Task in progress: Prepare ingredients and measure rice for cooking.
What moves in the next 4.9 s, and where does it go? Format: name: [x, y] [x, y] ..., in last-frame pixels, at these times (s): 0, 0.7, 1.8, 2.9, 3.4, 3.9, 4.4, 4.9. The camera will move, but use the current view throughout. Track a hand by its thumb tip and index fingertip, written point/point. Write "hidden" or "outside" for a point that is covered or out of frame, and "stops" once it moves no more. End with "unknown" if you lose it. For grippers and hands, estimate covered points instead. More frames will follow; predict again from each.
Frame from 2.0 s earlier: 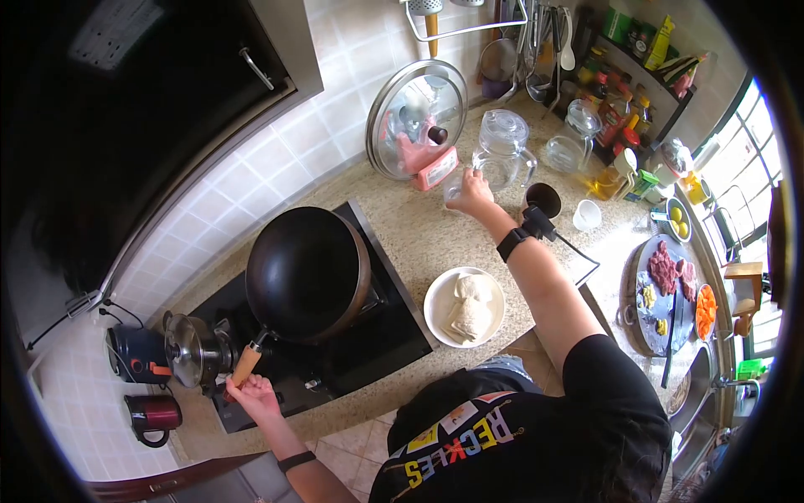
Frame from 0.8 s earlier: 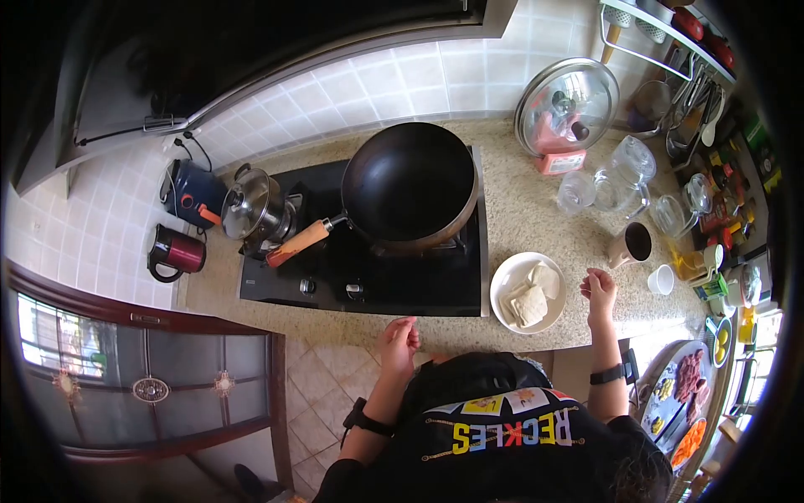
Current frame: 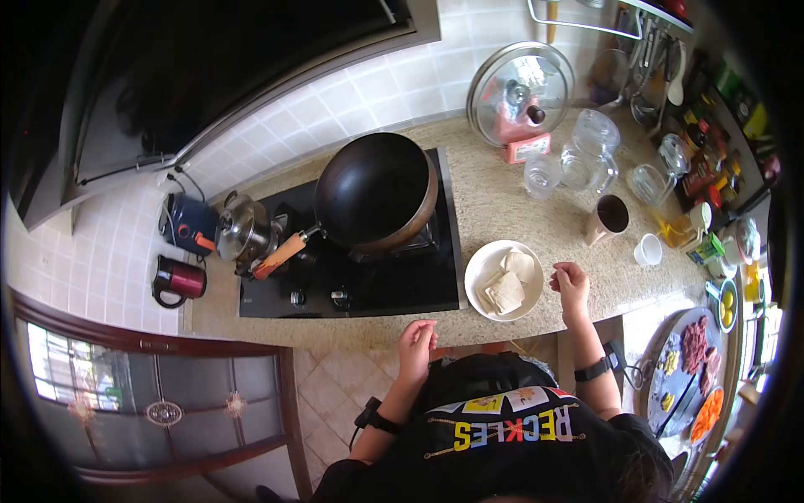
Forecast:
left hand: [430, 323]/[434, 321] [422, 341]/[426, 341] outside unknown
right hand: [560, 265]/[554, 264] [531, 349]/[527, 345] outside unknown

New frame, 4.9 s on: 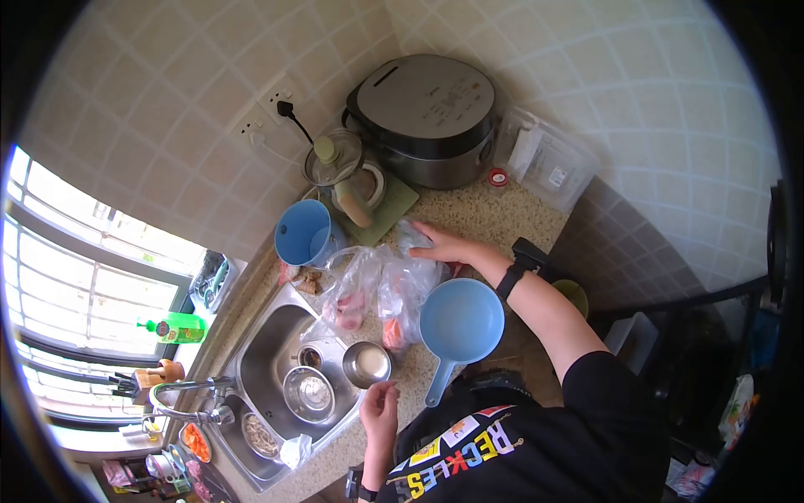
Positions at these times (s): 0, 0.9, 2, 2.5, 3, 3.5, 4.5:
rice cooker lid: [425, 98] [377, 37] [329, 74] stops
light blue plastic water scoop: [461, 321] [461, 321] [461, 321] [466, 325] [390, 389] [258, 441] [208, 445]
left hand: [392, 387]/[394, 382] [398, 382]/[400, 379] [393, 384]/[395, 382] [437, 384]/[436, 374] [375, 446]/[379, 437] [279, 475]/[284, 476] [233, 471]/[234, 472]
right hand: [412, 254]/[414, 218] [465, 176]/[492, 150] [477, 233]/[479, 213] [502, 316]/[506, 309] [429, 405]/[444, 370] [298, 443]/[312, 427] [313, 383]/[314, 377]

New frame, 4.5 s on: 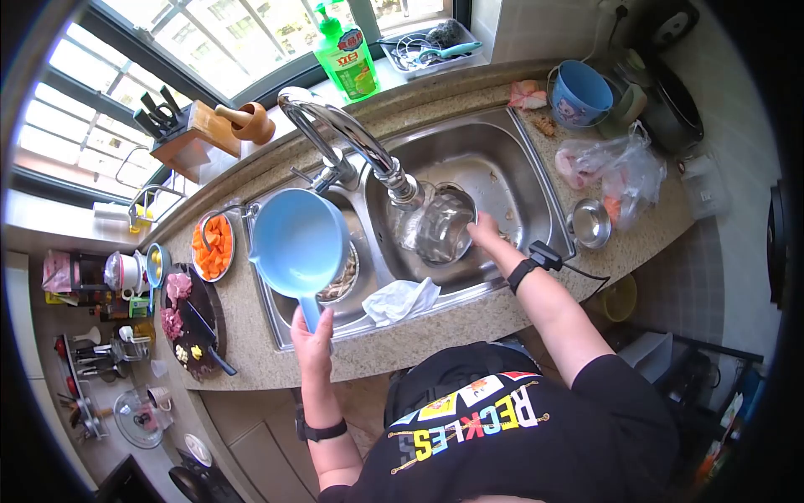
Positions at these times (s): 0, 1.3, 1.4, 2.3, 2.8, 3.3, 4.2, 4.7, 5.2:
light blue plastic water scoop: [299, 243] [265, 151] [265, 155] [278, 216] [285, 223] [289, 228] [287, 227] [300, 222] [313, 218]
large empty steel bowl: [438, 224] [412, 207] [410, 212] [433, 191] [406, 195] [412, 204] [446, 224] [432, 222] [483, 218]
left hand: [325, 305]/[323, 306] [300, 191]/[294, 184] [300, 198]/[293, 189] [314, 268]/[310, 260] [318, 278]/[315, 272] [323, 284]/[319, 276] [325, 278]/[321, 273] [335, 275]/[333, 273] [343, 272]/[341, 270]
right hand: [471, 222]/[470, 216] [447, 231]/[452, 223] [443, 236]/[449, 227] [463, 211]/[468, 210] [442, 207]/[448, 208] [436, 218]/[438, 219] [472, 244]/[476, 232] [462, 241]/[471, 240] [487, 261]/[487, 261]

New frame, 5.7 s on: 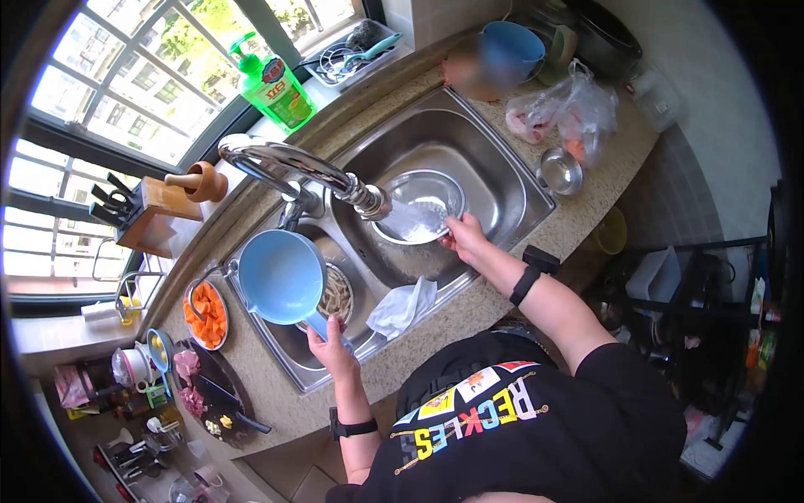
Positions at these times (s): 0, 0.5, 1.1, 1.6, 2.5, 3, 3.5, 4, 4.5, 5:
light blue plastic water scoop: [281, 277] [285, 277] [285, 277] [288, 281] [292, 277] [300, 274] [313, 258] [303, 274] [306, 271] [308, 268]
large empty steel bowl: [418, 207] [441, 209] [422, 193] [403, 195] [407, 220] [414, 217] [460, 192] [420, 237] [427, 192] [421, 203]
left hand: [329, 313]/[328, 312] [333, 314]/[331, 312] [334, 314]/[331, 312] [338, 318]/[334, 318] [341, 316]/[339, 314] [348, 312]/[346, 312] [358, 302]/[358, 303] [349, 313]/[348, 314] [351, 310]/[349, 312] [356, 308]/[353, 310]
right hand: [446, 219]/[447, 217] [484, 198]/[487, 195] [462, 183]/[457, 180] [443, 200]/[444, 191] [444, 211]/[442, 207] [451, 225]/[452, 218] [475, 232]/[473, 233] [448, 244]/[452, 245] [455, 205]/[457, 207] [449, 214]/[451, 214]

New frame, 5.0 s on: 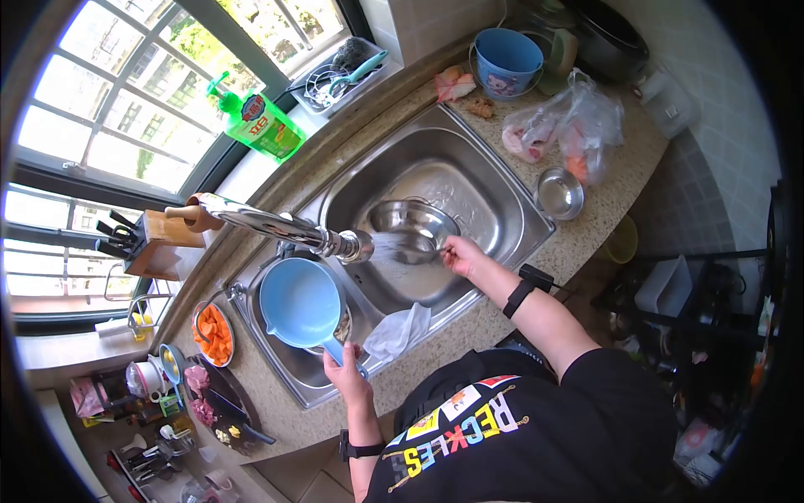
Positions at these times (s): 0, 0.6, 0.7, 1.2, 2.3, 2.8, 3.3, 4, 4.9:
light blue plastic water scoop: [300, 302] [299, 312] [300, 311] [296, 318] [281, 314] [259, 360] [256, 373] [292, 333] [422, 296]
large empty steel bowl: [412, 231] [410, 226] [399, 225] [392, 243] [404, 256] [409, 251] stops
left hand: [346, 340]/[344, 341] [344, 347]/[344, 348] [344, 347]/[344, 348] [342, 351]/[341, 352] [327, 346]/[327, 347] [305, 380]/[305, 380] [297, 395]/[298, 395] [331, 377]/[328, 376] [455, 346]/[451, 346]
right hand: [443, 239]/[445, 239] [433, 228]/[433, 226] [420, 227]/[420, 226] [411, 250]/[411, 252] [414, 292]/[416, 266] [286, 328]/[279, 295] [252, 265]/[258, 238] [402, 337]/[402, 316] [509, 317]/[502, 301]

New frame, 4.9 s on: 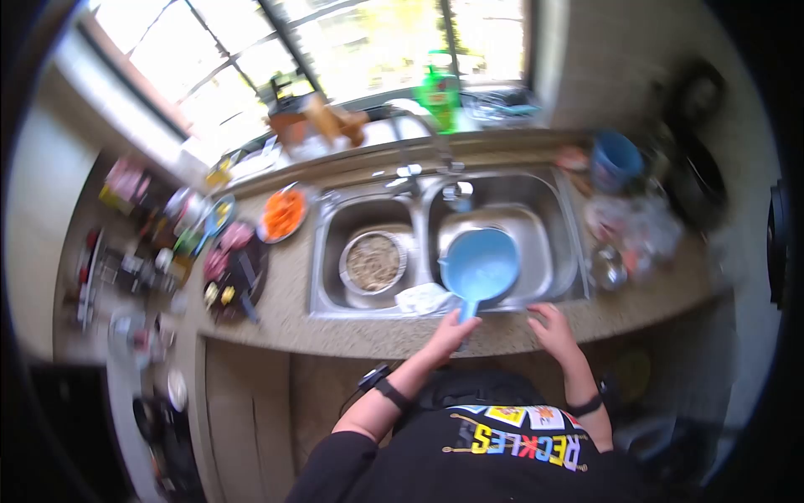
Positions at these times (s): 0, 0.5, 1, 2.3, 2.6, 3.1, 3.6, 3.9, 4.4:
light blue plastic water scoop: [480, 264] [440, 295] [473, 286] outside hidden hidden hidden hidden hidden
left hand: [479, 317]/[474, 319] [452, 344]/[442, 343] [452, 344]/[448, 342] outside outside unknown
right hand: [530, 319]/[531, 306] [502, 314]/[496, 304] [509, 336]/[510, 322] outside unknown

